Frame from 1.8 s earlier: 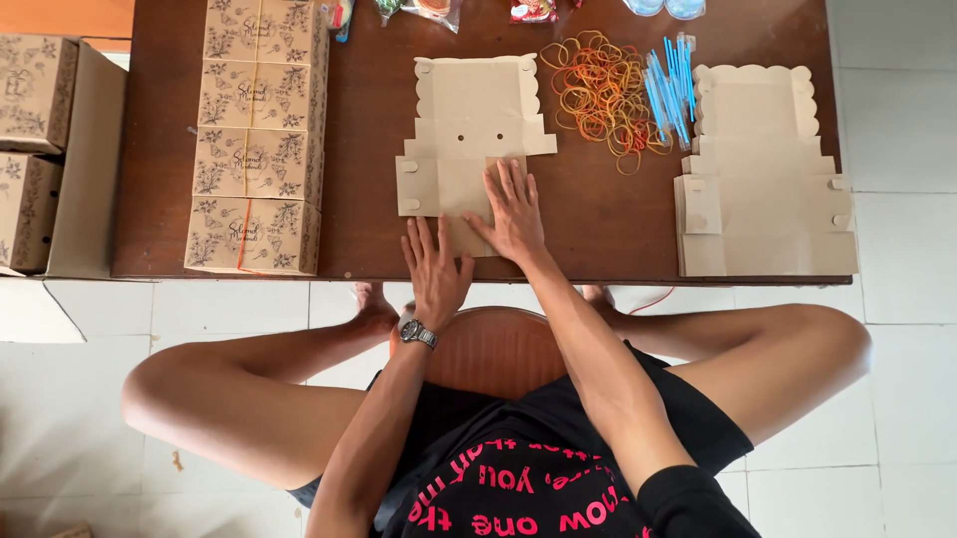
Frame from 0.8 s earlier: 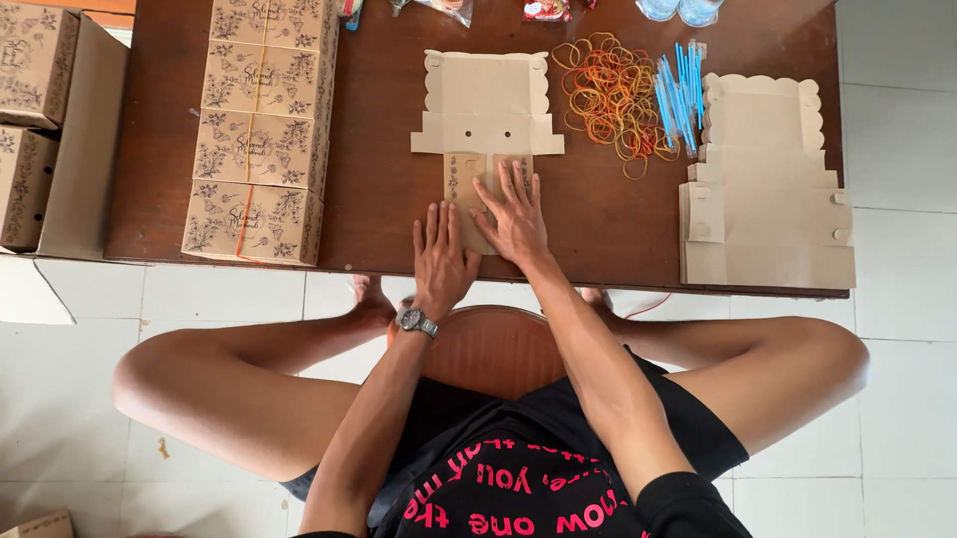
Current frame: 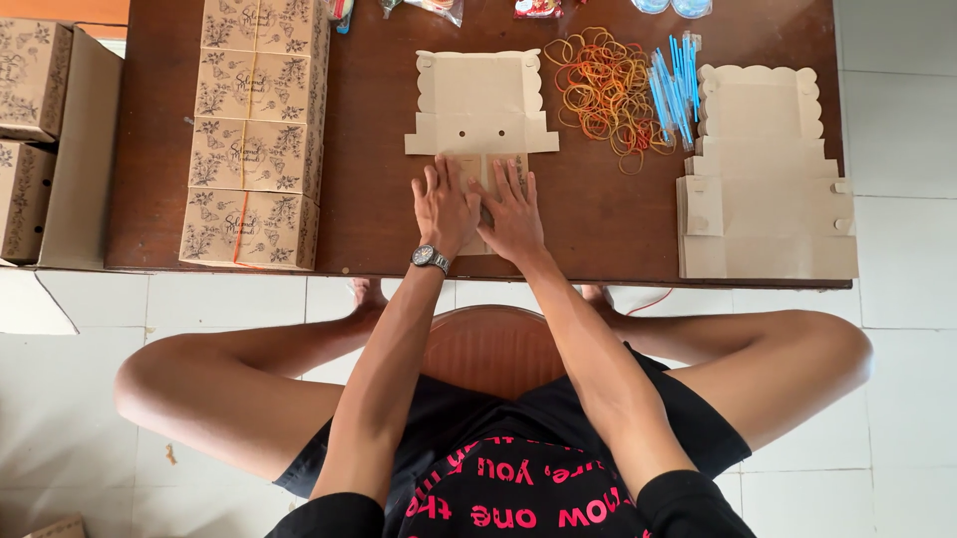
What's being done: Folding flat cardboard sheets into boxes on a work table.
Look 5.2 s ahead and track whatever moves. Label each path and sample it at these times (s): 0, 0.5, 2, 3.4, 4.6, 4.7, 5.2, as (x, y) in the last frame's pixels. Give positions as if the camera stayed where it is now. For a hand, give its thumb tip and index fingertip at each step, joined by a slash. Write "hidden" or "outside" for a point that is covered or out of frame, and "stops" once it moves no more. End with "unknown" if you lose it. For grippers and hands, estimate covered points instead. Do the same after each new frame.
left hand: (469, 197)/(450, 160) (468, 198)/(451, 161) (470, 267)/(454, 259) (461, 191)/(450, 144) (454, 162)/(441, 125) (452, 158)/(441, 120) (453, 179)/(441, 144)
right hand: (470, 213)/(468, 180) (469, 217)/(467, 179) (466, 212)/(470, 182) (473, 219)/(475, 189) (464, 214)/(458, 162) stops

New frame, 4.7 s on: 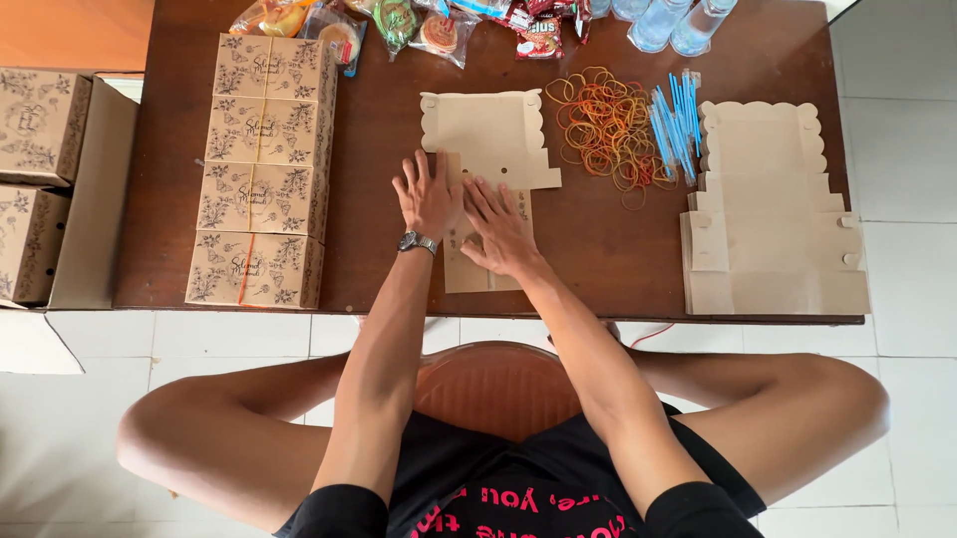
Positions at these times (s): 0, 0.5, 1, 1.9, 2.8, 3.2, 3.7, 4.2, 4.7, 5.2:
left hand: (452, 189)/(442, 152) (452, 210)/(441, 176) (468, 226)/(463, 193) (508, 211)/(507, 182) (514, 209)/(505, 173) (513, 209)/(512, 179) stops
right hand: (463, 244)/(458, 194) (464, 242)/(456, 191) (466, 239)/(464, 183) (510, 201)/(506, 171) (539, 178)/(533, 171) (521, 200)/(516, 181) (521, 194)/(527, 172) (523, 172)/(525, 151) (523, 206)/(526, 185) (525, 250)/(525, 235)

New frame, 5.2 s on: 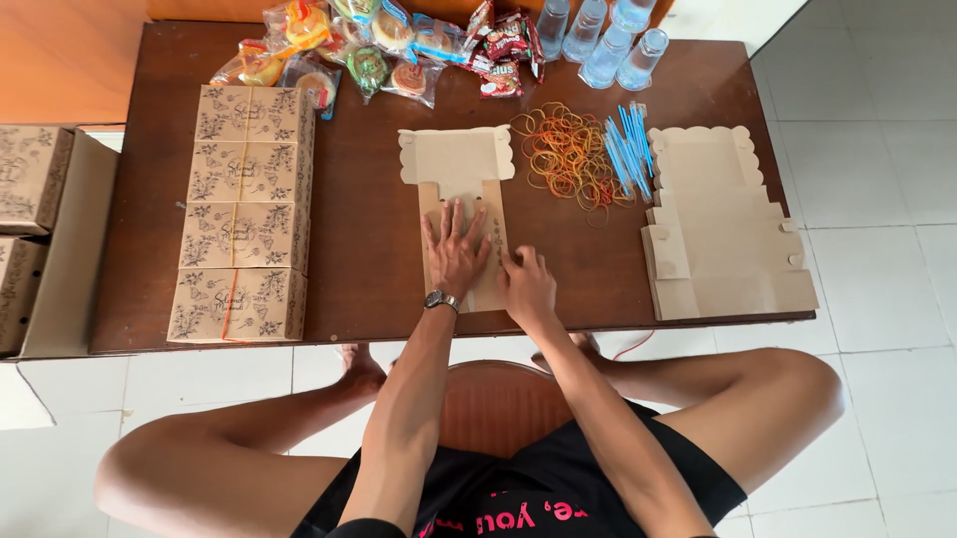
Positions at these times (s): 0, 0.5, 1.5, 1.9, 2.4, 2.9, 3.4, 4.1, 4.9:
left hand: (488, 235)/(485, 209) (490, 253)/(485, 223) (479, 210)/(471, 141) (490, 175)/(482, 147) (484, 178)/(481, 147) (486, 181)/(482, 149) (483, 183)/(484, 151) (484, 180)/(481, 149) (405, 182)/(393, 166)
right hand: (505, 272)/(504, 258) (505, 188)/(519, 184) (494, 206)/(491, 182) (494, 205)/(491, 182) (490, 198)/(495, 187) (489, 184)/(493, 172) (491, 163)/(491, 149) (494, 207)/(499, 194) (481, 192)/(486, 168)

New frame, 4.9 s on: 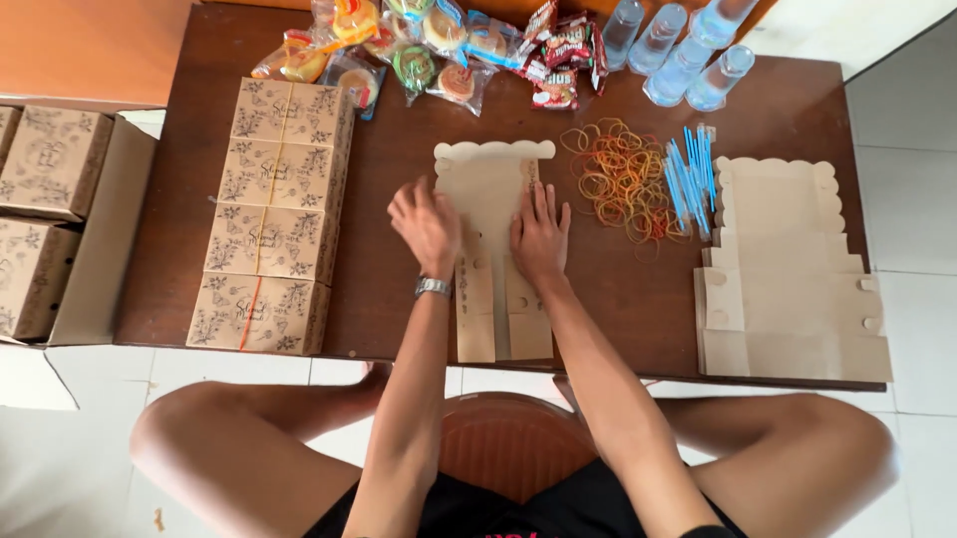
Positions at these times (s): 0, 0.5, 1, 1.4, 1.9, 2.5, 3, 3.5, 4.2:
left hand: (437, 199)/(425, 181) (469, 222)/(460, 195) (474, 231)/(459, 196) (476, 235)/(471, 207) (466, 230)/(459, 207) (457, 198)/(450, 175) (442, 197)/(450, 167) (451, 228)/(453, 206) (456, 189)/(434, 156)
right hand: (517, 215)/(524, 190) (514, 217)/(523, 192) (514, 217)/(520, 198) (489, 216)/(484, 191) (467, 218)/(457, 197) stops

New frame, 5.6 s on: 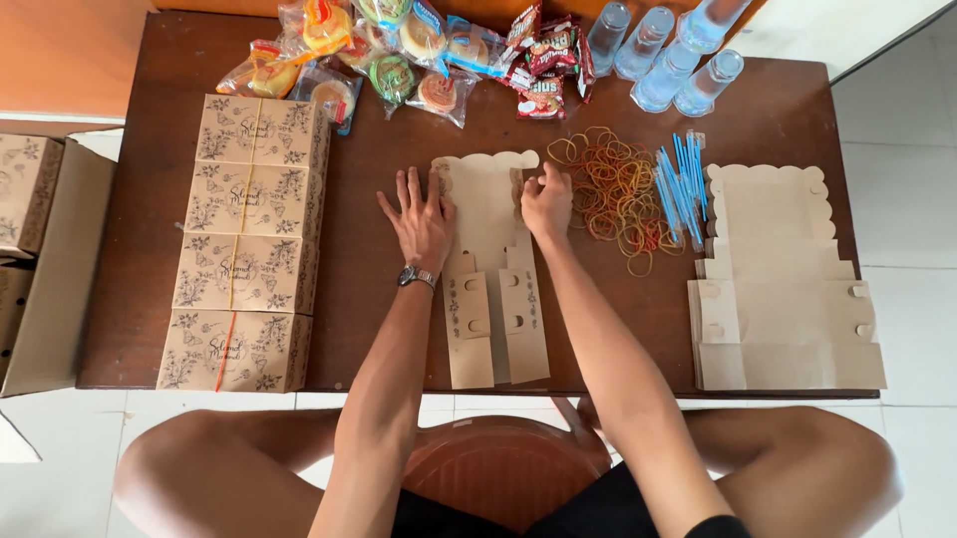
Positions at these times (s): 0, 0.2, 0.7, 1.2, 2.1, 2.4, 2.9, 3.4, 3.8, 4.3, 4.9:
flat brown cardboard box blank: (490, 265) (492, 264) (489, 267) (487, 267) (485, 266) (492, 273) (492, 273) (496, 288) (498, 279) (492, 272) (491, 275)
left hand: (441, 202)/(433, 172) (440, 202)/(433, 172) (440, 204)/(433, 173) (441, 205)/(432, 173) (437, 201)/(432, 175) (422, 203)/(426, 204) (487, 345)/(438, 290) (488, 394)/(488, 323) (497, 372)/(499, 315) (452, 324)/(436, 310) (463, 381)/(439, 314)
right hand: (532, 181)/(544, 166) (528, 175)/(540, 166) (521, 186)/(516, 169) (522, 187)/(520, 169) (523, 182)/(525, 179) (543, 217)/(540, 206) (527, 323)/(560, 285) (505, 349)/(503, 319) (514, 325)/(517, 309) (568, 309)/(560, 297) (571, 342)/(566, 305)

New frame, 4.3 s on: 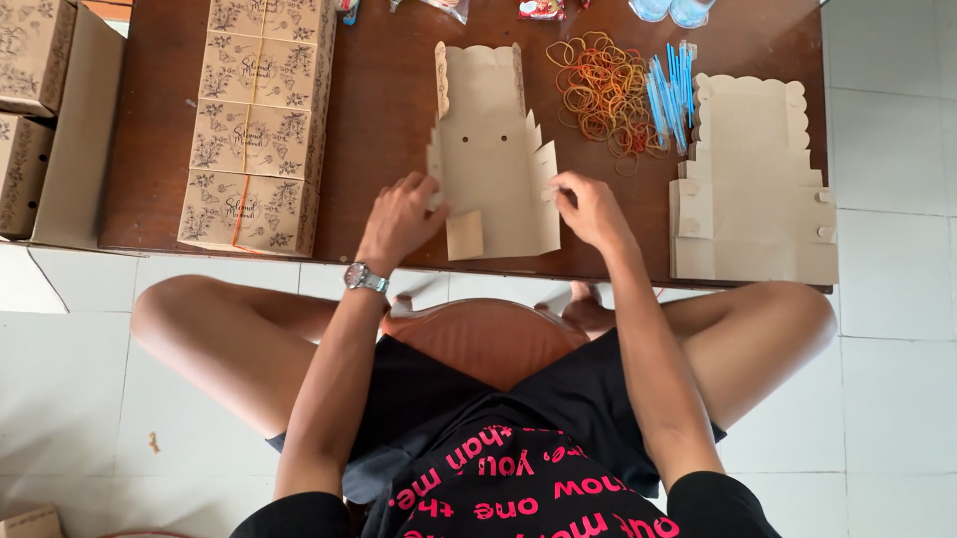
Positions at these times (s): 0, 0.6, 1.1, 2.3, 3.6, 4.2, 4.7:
flat brown cardboard box blank: (487, 154) (487, 152) (483, 148) (491, 141) (521, 157) stops
left hand: (449, 209)/(434, 196) (457, 260)/(436, 196) (448, 201)/(434, 197) (444, 191)/(439, 190) (477, 202)/(470, 207) (458, 209)/(454, 194) (470, 214)/(455, 198)
right hand: (556, 196)/(550, 186) (557, 222)/(555, 192) (539, 218)/(550, 199) (544, 193)/(546, 201) (477, 217)/(477, 205) (492, 211)/(488, 214) (482, 214)/(482, 214)

